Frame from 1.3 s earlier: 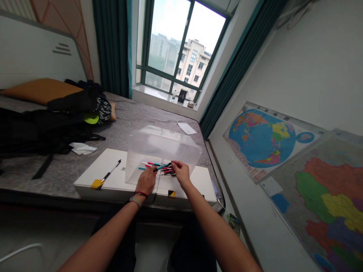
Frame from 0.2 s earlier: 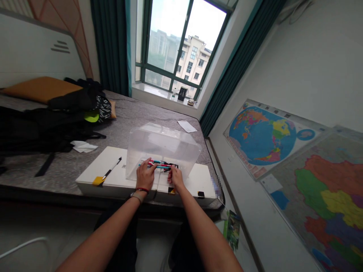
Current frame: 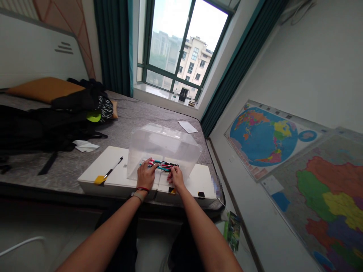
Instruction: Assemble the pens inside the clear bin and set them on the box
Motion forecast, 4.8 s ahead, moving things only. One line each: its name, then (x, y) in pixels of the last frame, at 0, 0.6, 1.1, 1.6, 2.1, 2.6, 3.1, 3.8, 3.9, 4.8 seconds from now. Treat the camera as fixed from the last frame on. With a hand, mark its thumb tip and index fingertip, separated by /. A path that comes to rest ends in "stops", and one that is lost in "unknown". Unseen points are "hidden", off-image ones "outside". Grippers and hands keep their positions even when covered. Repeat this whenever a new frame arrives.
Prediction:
blue pen with black grip: (161, 167) (162, 167) (162, 166) (161, 166) (161, 167) (162, 167) (163, 169) (161, 174) (146, 174) (113, 165)
left hand: (154, 169)/(159, 165) (154, 168)/(157, 164) (155, 167)/(157, 163) (154, 168)/(157, 164) (154, 168)/(157, 164) (157, 169)/(159, 166) (157, 170)/(159, 166) (156, 178)/(159, 174) (142, 183)/(143, 177) (112, 168)/(108, 168)

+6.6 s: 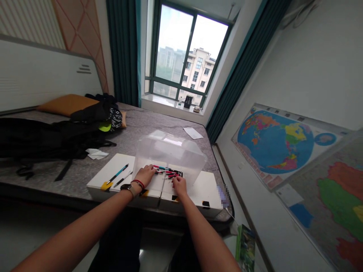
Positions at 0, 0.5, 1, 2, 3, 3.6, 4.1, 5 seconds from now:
left hand: (152, 172)/(157, 171) (153, 173)/(159, 171) (153, 173)/(158, 168) (148, 182)/(155, 178) (152, 179)/(155, 174) (152, 180)/(157, 173) (150, 178)/(154, 171) (151, 177)/(153, 172)
right hand: (174, 178)/(173, 182) (174, 179)/(173, 183) (174, 179)/(173, 182) (173, 179)/(173, 183) (171, 179)/(170, 183) (165, 176)/(161, 176) (175, 169)/(171, 169) (162, 180)/(160, 178)

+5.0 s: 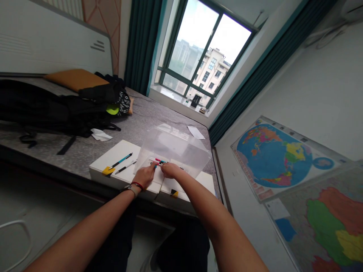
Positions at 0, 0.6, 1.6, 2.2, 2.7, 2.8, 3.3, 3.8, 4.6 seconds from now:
left hand: (155, 168)/(157, 163) (156, 167)/(156, 163) (155, 166)/(154, 165) (157, 170)/(158, 168) (157, 172)/(157, 169) (157, 171)/(156, 170) (157, 171)/(156, 171) (156, 168)/(155, 166) (158, 168)/(156, 166)
right hand: (165, 172)/(162, 170) (160, 171)/(156, 170) (159, 171)/(158, 172) (161, 172)/(159, 171) (154, 160)/(153, 159) (152, 160)/(149, 159) (150, 159)/(149, 160) (160, 158)/(161, 159) (162, 164)/(166, 164)

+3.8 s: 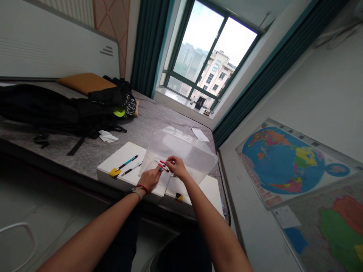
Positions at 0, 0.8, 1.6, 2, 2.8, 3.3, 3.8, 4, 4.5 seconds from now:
right hand: (166, 162)/(166, 162) (167, 167)/(171, 167) (162, 168)/(161, 168) (168, 168)/(167, 161) (174, 176)/(175, 174) (177, 177)/(175, 177) (174, 176)/(171, 174) (177, 175)/(175, 172) (179, 171)/(176, 170)

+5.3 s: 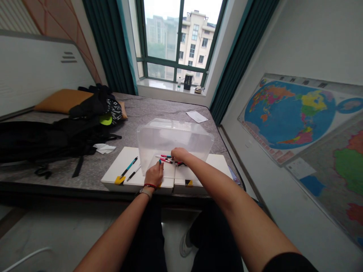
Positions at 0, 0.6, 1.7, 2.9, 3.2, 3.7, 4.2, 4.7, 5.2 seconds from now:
left hand: (163, 164)/(162, 167) (163, 164)/(162, 167) (161, 165)/(162, 166) (162, 165)/(162, 166) (162, 165)/(162, 166) (163, 165)/(162, 166) (163, 167)/(165, 159) (164, 166)/(163, 166) (164, 165)/(163, 166)
right hand: (175, 159)/(173, 157) (167, 157)/(165, 156) (161, 156)/(160, 155) (162, 155)/(162, 153) (161, 153)/(160, 153) (164, 155)/(162, 154) (165, 156)/(163, 154) (171, 154)/(169, 154) (171, 158)/(171, 157)

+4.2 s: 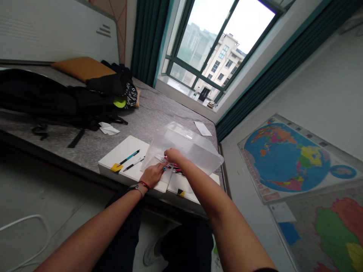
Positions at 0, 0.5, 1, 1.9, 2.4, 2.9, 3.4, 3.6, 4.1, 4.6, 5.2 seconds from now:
thin pen refill: hidden hidden hidden (182, 157) (173, 165) (171, 163) hidden hidden hidden hidden hidden
left hand: (163, 170)/(168, 162) (166, 169)/(163, 168) (165, 169)/(163, 168) (165, 169)/(163, 169) (162, 168)/(163, 169) (163, 169)/(164, 165) stops
right hand: (168, 159)/(166, 156) (174, 159)/(172, 158) (173, 163)/(172, 161) (187, 152)/(187, 151) (182, 171)/(180, 170) (175, 166)/(174, 165) (176, 164)/(176, 164) (174, 168)/(174, 167) (176, 168)/(174, 167) (174, 166)/(173, 165) (169, 166)/(169, 164)

